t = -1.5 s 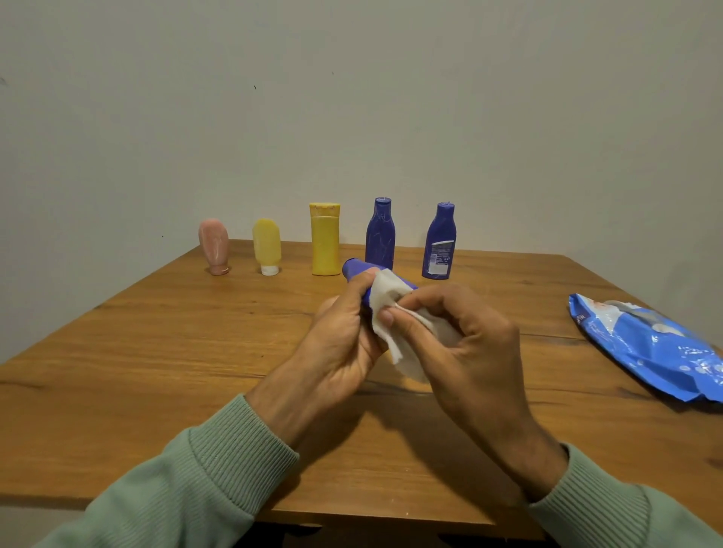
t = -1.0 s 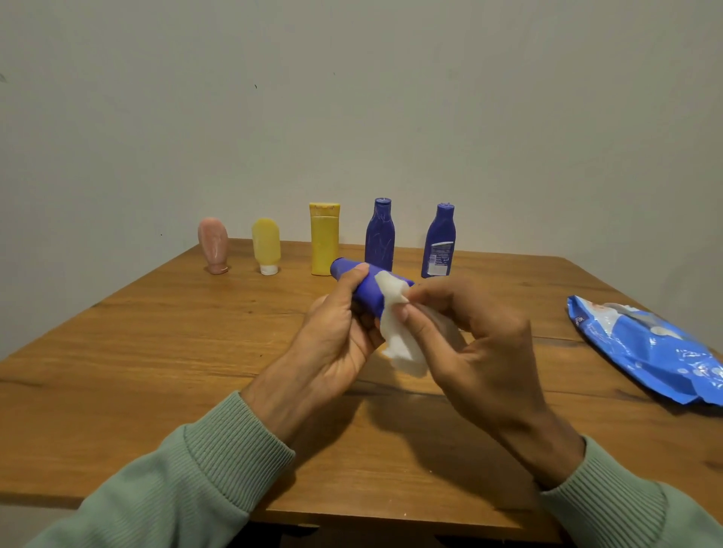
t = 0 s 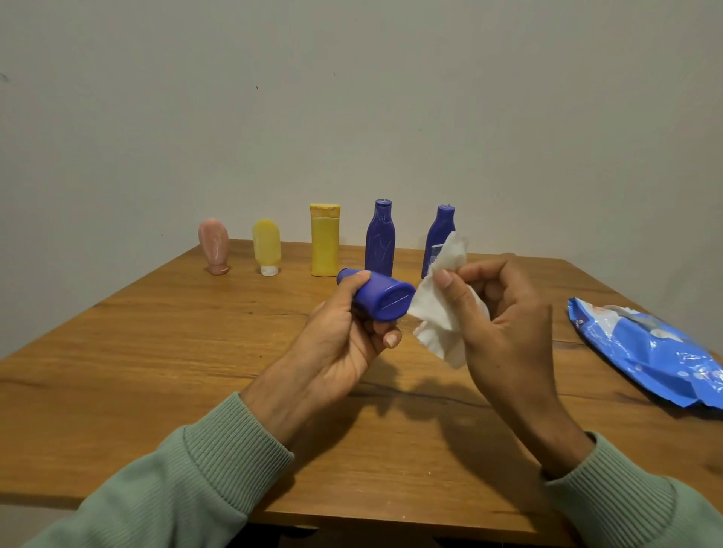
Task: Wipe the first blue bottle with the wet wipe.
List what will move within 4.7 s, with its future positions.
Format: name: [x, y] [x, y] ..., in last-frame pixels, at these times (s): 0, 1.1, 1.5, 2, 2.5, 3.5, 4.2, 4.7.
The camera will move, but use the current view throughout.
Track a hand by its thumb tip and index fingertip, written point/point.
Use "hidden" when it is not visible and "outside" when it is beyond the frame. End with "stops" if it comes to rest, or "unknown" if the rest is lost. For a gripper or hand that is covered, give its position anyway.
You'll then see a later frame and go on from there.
plain blue bottle: [377, 295] [380, 296] [398, 281] [400, 296] [402, 298] [405, 300] [415, 290] [405, 310]
white wet wipe: [442, 303] [446, 307] [457, 285] [441, 301] [441, 304] [454, 325] [477, 291] [453, 329]
left hand: [371, 274]/[386, 288] [385, 278]/[385, 282] [418, 303]/[412, 261] [407, 315]/[411, 265] [410, 319]/[419, 269] [407, 317]/[413, 271] [420, 313]/[423, 270] [411, 319]/[417, 275]
right hand: [441, 275]/[452, 270] [445, 277]/[452, 265] [463, 256]/[466, 241] [439, 270]/[446, 250] [434, 272]/[441, 260] [434, 283]/[440, 273] [473, 242]/[483, 233] [433, 285]/[426, 264]

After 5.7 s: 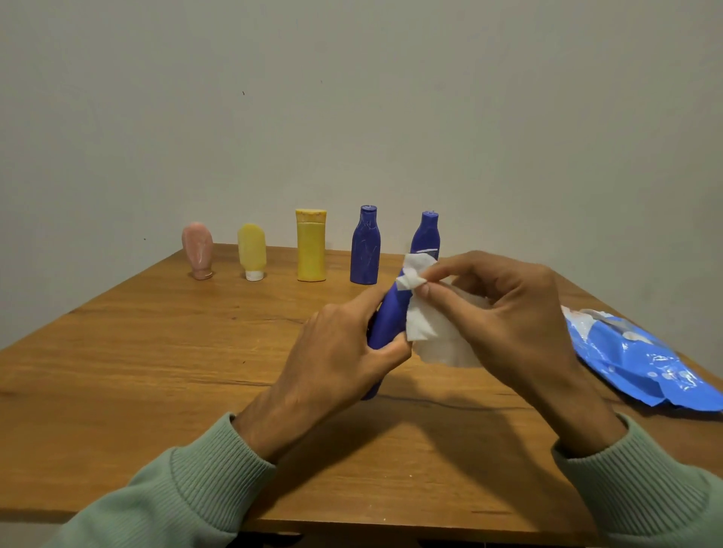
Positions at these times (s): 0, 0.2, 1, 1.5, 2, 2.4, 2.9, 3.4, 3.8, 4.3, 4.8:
plain blue bottle: [387, 323] [394, 321] [399, 335] [386, 316] [381, 316] [388, 344] [391, 318] [404, 340] [390, 318] [391, 324] [390, 302]
white wet wipe: [430, 316] [432, 305] [441, 306] [461, 288] [458, 293] [434, 307] [458, 290] [443, 302] [463, 288] [430, 331] [396, 373]
left hand: [421, 333]/[407, 303] [425, 336]/[413, 303] [424, 322]/[414, 283] [425, 325]/[410, 282] [394, 284]/[428, 313] [421, 312]/[417, 278] [413, 307]/[416, 281] [410, 309]/[439, 314] [391, 286]/[443, 300] [399, 289]/[430, 289] [389, 288]/[407, 285]
right hand: [420, 288]/[424, 269] [427, 276]/[431, 256] [432, 267]/[436, 253] [462, 242]/[466, 232] [457, 247]/[461, 238] [423, 270]/[429, 255] [461, 244]/[465, 235] [435, 260]/[438, 247] [457, 246]/[460, 237] [411, 301]/[413, 293] [369, 354]/[365, 342]

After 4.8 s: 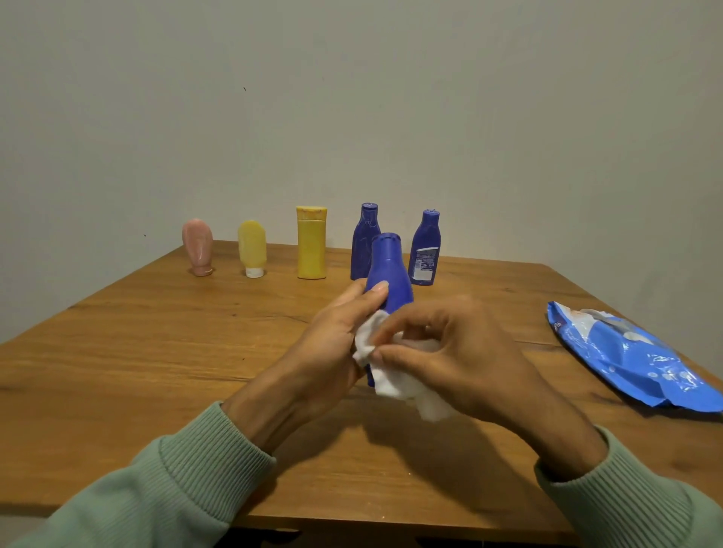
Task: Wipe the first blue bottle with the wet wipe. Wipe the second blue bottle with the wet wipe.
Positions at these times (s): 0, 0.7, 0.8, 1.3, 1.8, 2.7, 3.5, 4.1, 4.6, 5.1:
plain blue bottle: [391, 299] [363, 306] [357, 304] [354, 288] [362, 276] [525, 306] [522, 303] [512, 284] stops
white wet wipe: [395, 371] [433, 313] [412, 335] [371, 342] [381, 347] [547, 331] [558, 354] [420, 321] [419, 311] [421, 309]
left hand: [389, 286]/[408, 282] [351, 280]/[374, 297] [352, 281]/[382, 298] [357, 280]/[375, 301] [375, 277]/[364, 267] [511, 298]/[508, 271] [510, 306]/[501, 274] [428, 269]/[411, 253] [449, 261]/[414, 248] [440, 262]/[414, 245]
right hand: [369, 351]/[365, 339] [424, 279]/[430, 269] [396, 308]/[399, 292] [356, 335]/[360, 321] [365, 337]/[371, 328] [533, 292]/[538, 297] [539, 322]/[545, 329] [414, 286]/[414, 284] [425, 280]/[425, 274] [427, 277]/[427, 279]

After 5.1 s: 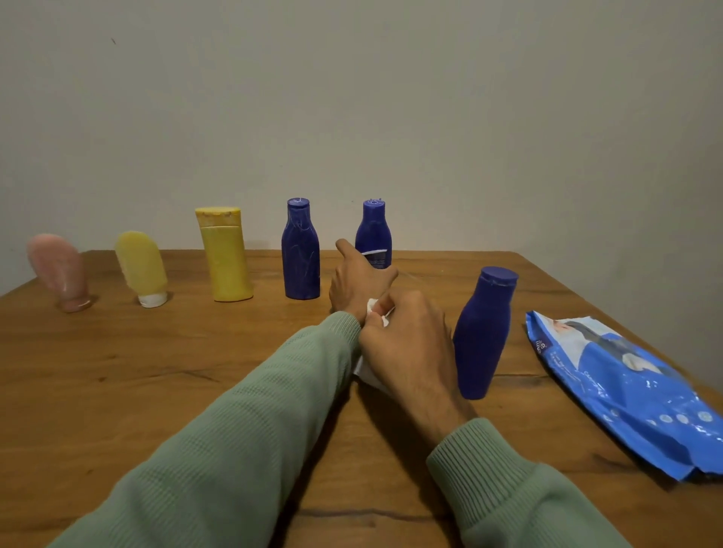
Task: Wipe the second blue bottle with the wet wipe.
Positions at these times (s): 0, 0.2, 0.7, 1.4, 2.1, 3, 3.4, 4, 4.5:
blue bottle with label: [374, 241] [366, 241] [250, 287] [215, 350] [248, 379] [277, 393] [251, 386] [267, 401] [291, 413]
white wet wipe: [367, 350] [346, 336] outside outside [261, 480] [265, 539] outside [241, 438] [221, 451]
left hand: [395, 270]/[361, 249] [362, 280]/[365, 287] [264, 356]/[316, 306] [145, 381]/[277, 372] [203, 394]/[284, 382] [253, 439]/[324, 432] [208, 402]/[265, 440] [217, 408]/[300, 397] [253, 439]/[307, 418]
right hand: [373, 307]/[374, 307] [351, 286]/[354, 279] [262, 475]/[278, 451] outside/[152, 542] [243, 449]/[237, 413] [218, 483]/[220, 434] outside/[132, 527] [284, 453]/[269, 411] [233, 490]/[214, 423]

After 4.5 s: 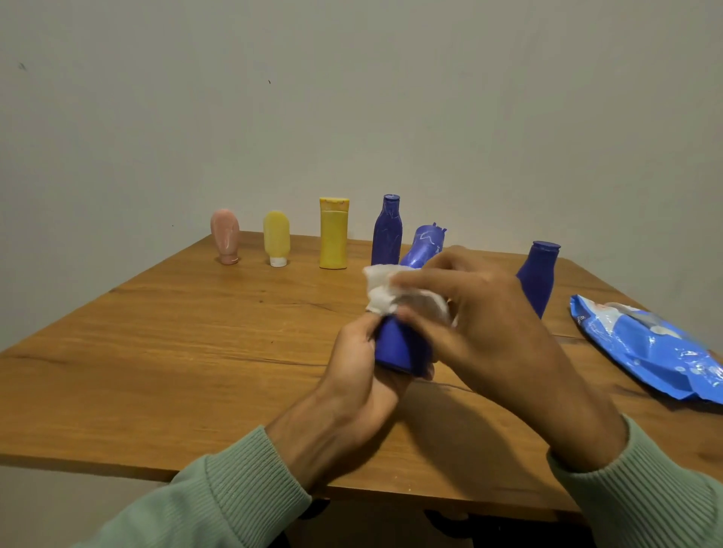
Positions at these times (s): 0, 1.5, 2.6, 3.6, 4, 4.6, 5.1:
blue bottle with label: [412, 299] [420, 309] [402, 299] [413, 304] [394, 294] [382, 277] [381, 268]
white wet wipe: [393, 292] [426, 257] [418, 273] [432, 238] [386, 306] [388, 286] [401, 276]
left hand: [396, 304]/[423, 300] [403, 290]/[439, 301] [388, 286]/[444, 296] [393, 289]/[443, 305] [381, 287]/[418, 290] [360, 277]/[397, 279] [362, 270]/[401, 270]
right hand: [400, 308]/[389, 280] [435, 281]/[419, 247] [438, 278]/[413, 261] [454, 254]/[439, 222] [407, 320]/[380, 303] [399, 296]/[389, 272] [405, 289]/[400, 263]

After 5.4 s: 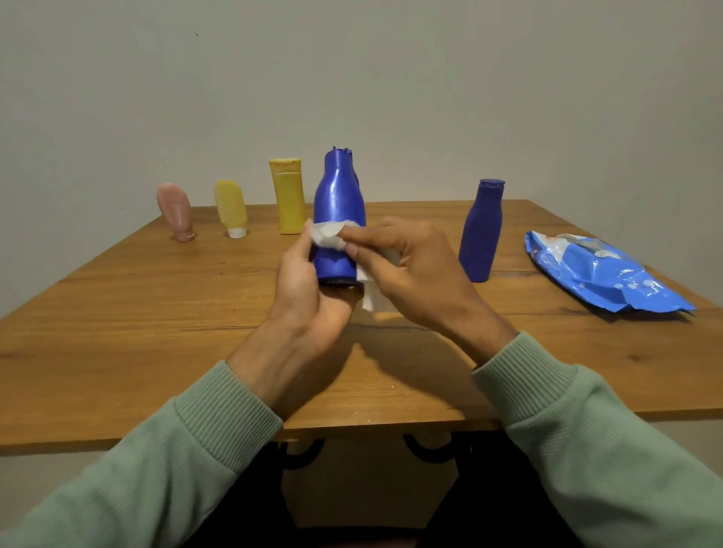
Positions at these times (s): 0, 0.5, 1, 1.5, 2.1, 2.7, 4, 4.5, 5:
blue bottle with label: [339, 217] [336, 229] [348, 219] [340, 205] [348, 207] [334, 194] [350, 210] [349, 210] [351, 217]
white wet wipe: [337, 240] [345, 275] [353, 246] [357, 229] [366, 217] [348, 221] [358, 224] [370, 221] [401, 194]
left hand: [320, 222]/[357, 228] [319, 233]/[360, 236] [327, 226]/[362, 223] [317, 209]/[361, 205] [326, 209]/[365, 203] [316, 196]/[354, 199] [334, 206]/[367, 202] [327, 200]/[368, 201] [337, 208]/[387, 215]
right hand: [349, 246]/[334, 224] [341, 268]/[328, 248] [346, 240]/[334, 216] [352, 222]/[344, 199] [361, 201]/[358, 180] [342, 209]/[333, 188] [350, 201]/[341, 179] [358, 202]/[345, 181] [392, 157]/[383, 130]

